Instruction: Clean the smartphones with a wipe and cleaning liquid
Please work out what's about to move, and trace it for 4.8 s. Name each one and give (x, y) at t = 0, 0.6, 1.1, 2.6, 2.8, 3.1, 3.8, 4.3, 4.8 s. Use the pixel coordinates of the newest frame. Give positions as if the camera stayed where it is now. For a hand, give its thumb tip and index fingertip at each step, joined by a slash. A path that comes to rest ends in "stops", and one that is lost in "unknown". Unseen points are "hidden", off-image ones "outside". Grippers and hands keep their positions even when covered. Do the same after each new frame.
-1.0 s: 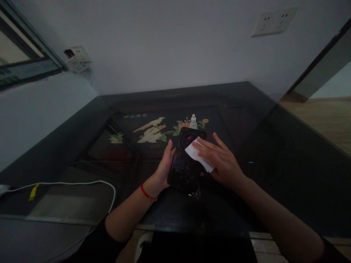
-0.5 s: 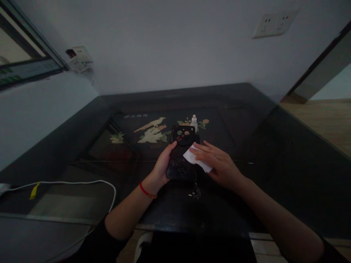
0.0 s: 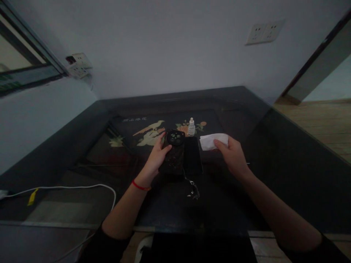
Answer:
blue smartphone with round camera: (192, 156) (192, 156) (192, 156) (192, 156) (192, 156) (192, 156) (188, 153) (202, 166) (202, 169)
white folded wipe: (213, 142) (210, 143) (209, 144) (209, 143) (208, 144) (207, 146) (204, 150) (213, 140) (209, 143)
left hand: (172, 146)/(166, 133) (166, 150)/(165, 138) (167, 151)/(166, 140) (166, 149)/(164, 137) (167, 151)/(164, 138) (182, 152)/(182, 141) (182, 142)/(186, 136) (189, 152)/(197, 142) (190, 153)/(197, 143)
right hand: (213, 140)/(211, 140) (212, 142)/(209, 142) (211, 142)/(209, 143) (211, 142)/(209, 141) (209, 143)/(207, 141) (207, 145)/(204, 143) (205, 146)/(201, 144) (216, 143)/(207, 131) (213, 150)/(199, 139)

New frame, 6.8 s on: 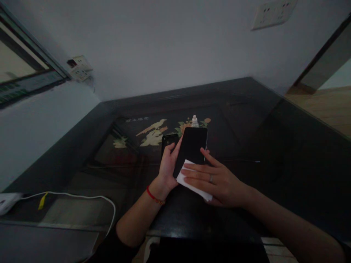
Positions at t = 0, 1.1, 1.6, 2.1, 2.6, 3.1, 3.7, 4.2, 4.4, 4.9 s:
blue smartphone with round camera: (191, 155) (188, 153) (190, 161) (190, 158) (190, 154) (194, 154) (201, 160) (205, 168) (208, 167) (195, 156)
white folded wipe: (193, 181) (200, 163) (209, 145) (205, 151) (189, 188) (190, 171) (193, 186) (206, 150) (215, 140) (226, 138)
left hand: (177, 144)/(188, 136) (177, 145)/(188, 136) (181, 147)/(197, 141) (181, 148)/(194, 145) (178, 146)/(194, 140) (177, 146)/(190, 138) (180, 146)/(194, 140) (192, 152)/(208, 151) (200, 157)/(205, 145) (185, 147)/(188, 137)
right hand: (199, 194)/(184, 179) (207, 176)/(192, 162) (214, 161)/(204, 142) (210, 171)/(198, 151) (198, 196)/(180, 192) (195, 182)/(182, 177) (201, 187)/(189, 185) (212, 156)/(201, 153) (221, 144)/(209, 139) (226, 133)/(215, 133)

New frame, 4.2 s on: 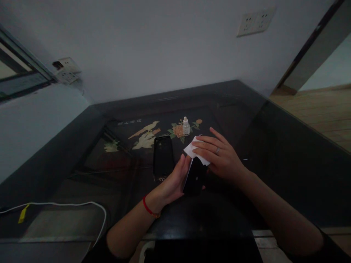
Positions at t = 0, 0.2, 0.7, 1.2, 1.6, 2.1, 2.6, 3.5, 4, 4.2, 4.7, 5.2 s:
blue smartphone with round camera: (197, 168) (199, 167) (187, 156) (185, 153) (184, 165) (195, 179) (194, 177) (193, 173) (190, 168) (191, 172) (187, 169) (179, 162)
white folded wipe: (196, 150) (204, 140) (214, 139) (206, 147) (216, 133) (199, 158) (193, 173) (193, 179) (189, 194) (192, 174) (191, 173) (191, 166)
left hand: (183, 153)/(199, 151) (191, 158)/(196, 146) (177, 148)/(180, 139) (186, 150)/(183, 139) (183, 155)/(193, 155) (183, 154)/(205, 162) (178, 153)/(203, 160) (178, 152)/(202, 162) (174, 151)/(203, 157) (175, 152)/(201, 155) (171, 148)/(200, 151) (163, 144)/(190, 143)
right hand: (202, 156)/(192, 154) (210, 144)/(199, 140) (214, 133)/(205, 134) (206, 142)/(198, 142) (213, 135)/(205, 131) (201, 161)/(190, 156) (196, 171)/(184, 166) (196, 176)/(182, 174) (190, 189)/(179, 186) (194, 177)/(183, 173) (193, 176)/(180, 171) (194, 171)/(181, 164)

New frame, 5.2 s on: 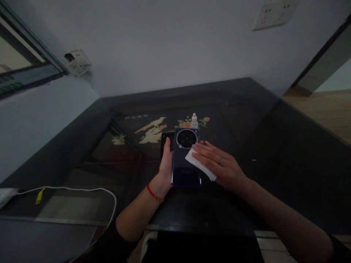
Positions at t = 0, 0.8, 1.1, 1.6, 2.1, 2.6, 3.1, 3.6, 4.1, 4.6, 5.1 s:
blue smartphone with round camera: (186, 158) (189, 161) (191, 164) (189, 161) (191, 163) (193, 166) (190, 162) (197, 169) (197, 171) (195, 169) (200, 179)
white folded wipe: (200, 163) (206, 161) (216, 147) (213, 151) (206, 161) (206, 155) (214, 149) (199, 167) (202, 168) (202, 170) (219, 142)
left hand: (171, 139)/(198, 139) (176, 141)/(200, 143) (178, 142)/(202, 144) (177, 142)/(201, 143) (179, 144)/(201, 145) (181, 144)/(207, 150) (174, 140)/(203, 146) (180, 146)/(206, 147) (183, 147)/(210, 152) (178, 144)/(205, 148) (188, 146)/(217, 155)
right hand: (203, 168)/(190, 160) (209, 167)/(198, 156) (215, 153)/(208, 141) (213, 159)/(205, 146) (210, 165)/(197, 155) (211, 161)/(197, 154) (215, 156)/(209, 143) (206, 168)/(192, 164) (207, 171)/(195, 163) (206, 173)/(194, 169) (222, 144)/(210, 138)

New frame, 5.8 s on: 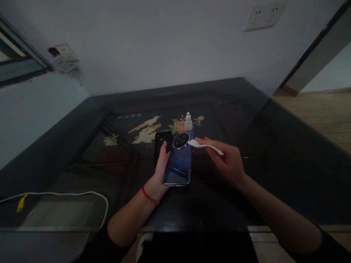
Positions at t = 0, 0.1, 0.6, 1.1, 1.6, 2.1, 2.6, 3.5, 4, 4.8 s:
blue smartphone with round camera: (179, 159) (178, 156) (181, 155) (192, 158) (195, 173) (195, 176) (195, 172) (187, 157) (197, 169) (191, 160)
white folded wipe: (205, 146) (202, 155) (192, 187) (191, 190) (199, 159) (202, 152) (205, 142) (222, 134) (197, 155) (196, 161)
left hand: (169, 143)/(189, 143) (168, 143)/(188, 142) (166, 141)/(191, 141) (178, 145)/(197, 147) (182, 148)/(207, 160) (183, 148)/(207, 157) (186, 149)/(207, 158) (176, 141)/(190, 138) (185, 147)/(199, 144) (174, 143)/(190, 139)
right hand: (208, 149)/(197, 142) (206, 158)/(194, 151) (201, 191)/(187, 187) (194, 186)/(183, 183) (203, 164)/(193, 158) (205, 159)/(196, 151) (206, 152)/(197, 144) (216, 135)/(214, 134) (201, 158)/(190, 153) (200, 162)/(188, 157)

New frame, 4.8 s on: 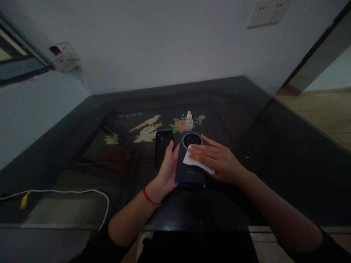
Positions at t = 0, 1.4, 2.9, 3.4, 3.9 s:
white folded wipe: (197, 160) (194, 167) (206, 139) (199, 148) (206, 139)
left hand: (175, 142)/(191, 138) (172, 141)/(189, 137) (178, 142)/(196, 137) (180, 143)/(200, 141) (176, 142)/(196, 137)
right hand: (201, 162)/(189, 156) (198, 174)/(185, 166) (212, 146)/(198, 134) (203, 157)/(188, 148) (211, 145)/(199, 134)

